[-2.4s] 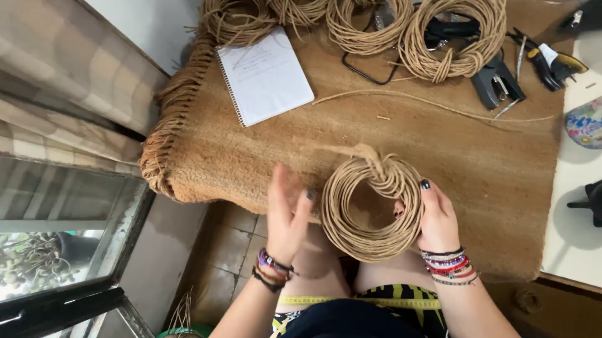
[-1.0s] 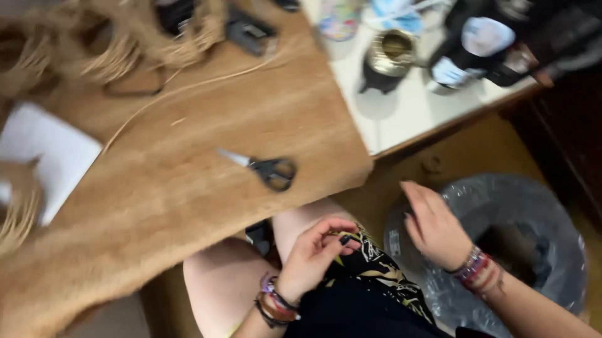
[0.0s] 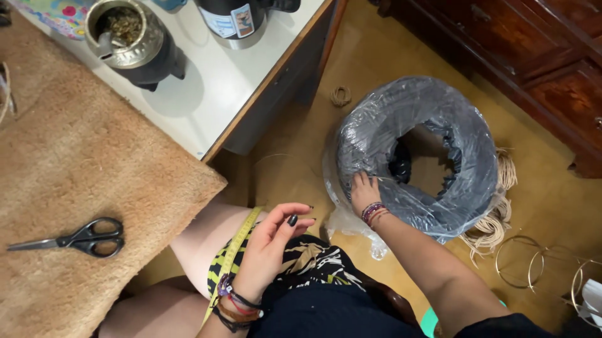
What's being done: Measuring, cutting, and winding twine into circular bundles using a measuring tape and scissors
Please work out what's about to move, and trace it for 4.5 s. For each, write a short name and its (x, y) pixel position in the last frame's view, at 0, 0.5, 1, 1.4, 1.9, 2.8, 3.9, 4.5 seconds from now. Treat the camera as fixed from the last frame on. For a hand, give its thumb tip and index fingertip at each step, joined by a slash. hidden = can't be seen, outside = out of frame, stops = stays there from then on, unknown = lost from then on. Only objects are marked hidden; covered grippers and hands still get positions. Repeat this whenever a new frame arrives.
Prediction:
yellow measuring tape: (231, 255) (231, 255) (231, 255) (231, 255) (231, 255) (232, 290) (233, 271) (236, 267)
long twine strand: (374, 177) (288, 241) (189, 326) (183, 334) outside (192, 334) (160, 308) (178, 292)
left hand: (293, 219)/(307, 211) (271, 264)/(278, 257) outside outside outside outside outside outside
right hand: (353, 191)/(353, 180) (316, 238)/(302, 226) (228, 270)/(216, 277) (224, 272)/(232, 269) (205, 297)/(222, 292) (207, 316)/(203, 320) (190, 289)/(181, 296) (200, 280)/(199, 278)

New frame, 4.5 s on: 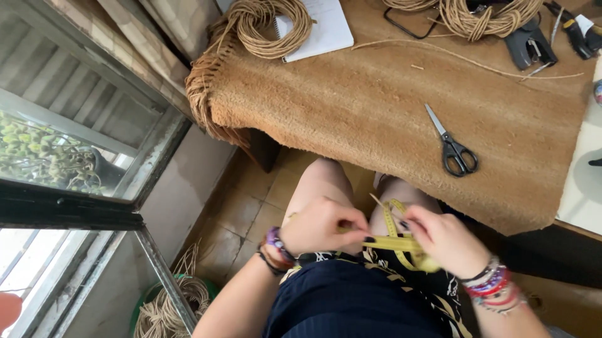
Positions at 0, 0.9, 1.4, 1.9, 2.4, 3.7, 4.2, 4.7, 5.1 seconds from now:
yellow measuring tape: (395, 243) (387, 220) (377, 228) (371, 213) (350, 209) (385, 252) (390, 240) (394, 248) (350, 231)
long twine strand: (386, 207) (412, 203) (374, 228) (372, 210) (350, 206) (390, 248) (390, 238) (384, 246) (429, 264)
left hand: (368, 236)/(365, 236) (321, 200)/(322, 197) (365, 237)/(369, 227) (330, 193)/(330, 194) (259, 177)/(263, 177) (375, 243)/(384, 226) (320, 226)/(320, 227) (298, 225)/(298, 228) (427, 266)/(422, 262)
right hand: (411, 225)/(405, 221) (432, 216)/(430, 216) (398, 240)/(398, 246) (411, 232)/(392, 220) (444, 245)/(438, 252) (413, 254)/(403, 256) (471, 258)/(456, 255) (484, 277)/(476, 279) (434, 270)/(433, 266)

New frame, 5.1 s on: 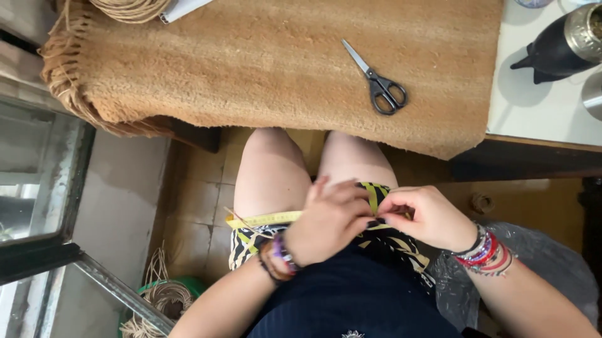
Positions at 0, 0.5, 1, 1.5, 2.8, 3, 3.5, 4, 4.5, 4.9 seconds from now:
yellow measuring tape: (275, 219) (398, 202) (411, 205) (285, 235) stops
long twine strand: (376, 217) (390, 207) (393, 210) (390, 214) (306, 178) (308, 182) (314, 177) (344, 185) (355, 210) (323, 179)
left hand: (374, 220)/(370, 215) (348, 203)/(345, 205) (345, 206)/(341, 210) (344, 209)/(343, 213) (295, 180)/(312, 161) (296, 176)/(312, 170) (218, 160)/(194, 129) (256, 197)/(286, 189) (356, 226)/(347, 209) (219, 187)/(221, 187)
right hand: (383, 220)/(381, 216) (440, 214)/(428, 211) (444, 215)/(435, 217) (441, 218)/(430, 218) (318, 184)/(303, 186) (313, 191)/(309, 207) (423, 197)/(415, 210) (424, 194)/(412, 200) (368, 209)/(364, 212) (430, 186)/(423, 195)

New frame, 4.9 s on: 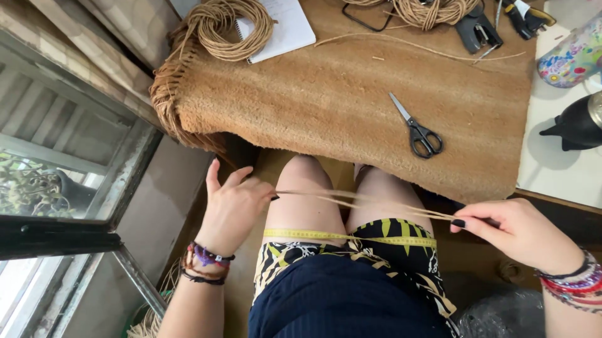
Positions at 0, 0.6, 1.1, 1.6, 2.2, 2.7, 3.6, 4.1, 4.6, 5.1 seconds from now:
long twine strand: (362, 202) (376, 218) (366, 189) (336, 184) (367, 207) (375, 192) (355, 196) (375, 192) (365, 186) (333, 178)
left hand: (270, 194)/(271, 195) (337, 230)/(329, 225) (348, 197)/(361, 203) (328, 173)/(342, 188) (337, 200)/(344, 160) (257, 186)/(251, 190) (253, 192)/(247, 198) (351, 206)/(343, 209) (367, 209)/(376, 203) (323, 160)/(330, 171)
right hand: (462, 223)/(454, 231) (426, 221)/(421, 223) (399, 194)/(390, 211) (349, 194)/(336, 200) (408, 216)/(398, 212) (506, 210)/(512, 230) (460, 221)/(451, 213) (412, 201)/(403, 194) (369, 172)/(346, 180) (358, 214)/(347, 190)

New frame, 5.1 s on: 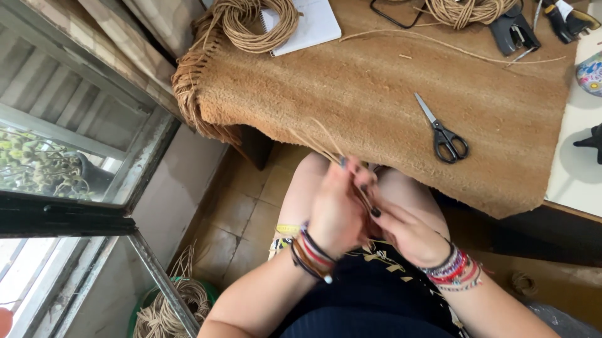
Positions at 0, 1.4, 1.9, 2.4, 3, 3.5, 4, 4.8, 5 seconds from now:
long twine strand: (353, 178) (378, 201) (388, 205) (389, 219) (369, 187) (344, 194) (413, 250) (396, 221) (383, 196)
left hand: (346, 160)/(352, 172) (296, 205)/(290, 202) (313, 205)/(318, 202) (376, 244)/(386, 186) (382, 188)/(395, 206) (251, 133)/(251, 144) (422, 263)/(431, 208) (386, 228)/(373, 226) (300, 195)/(305, 190)
right hand: (375, 217)/(365, 191) (480, 233)/(466, 216) (470, 227)/(458, 218) (409, 228)/(417, 232) (376, 189)/(367, 183) (430, 239)/(419, 221) (419, 246)/(408, 246) (412, 230)/(413, 225) (463, 225)/(457, 214)

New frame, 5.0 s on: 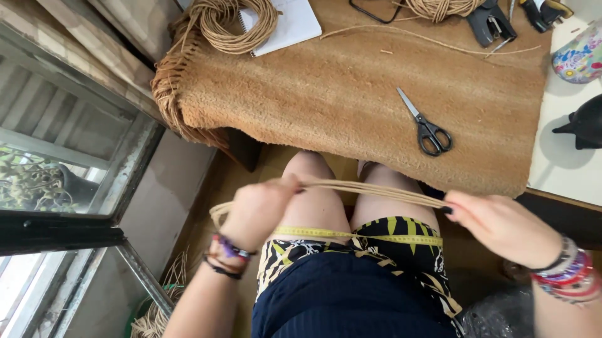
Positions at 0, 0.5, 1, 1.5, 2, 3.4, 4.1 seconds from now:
black-handled scissors: (423, 123) (423, 123) (423, 123) (422, 127) (359, 185) (415, 112) (415, 112)
long twine strand: (372, 190) (388, 215) (387, 198) (332, 157) (337, 181) (271, 159) (191, 193)
second twine strand: hidden hidden hidden hidden hidden (327, 158) (285, 167)
left hand: (288, 193)/(293, 187) (371, 221)/(361, 219) (385, 206)/(378, 197) (322, 166)/(324, 176) (323, 189)/(326, 200) (262, 165)/(282, 165) (211, 183)/(231, 165)
right hand: (451, 214)/(445, 203) (407, 224)/(409, 221) (400, 197)/(382, 192) (433, 153)/(441, 139) (369, 219)/(351, 198) (342, 168)/(336, 176) (297, 179)/(291, 186)

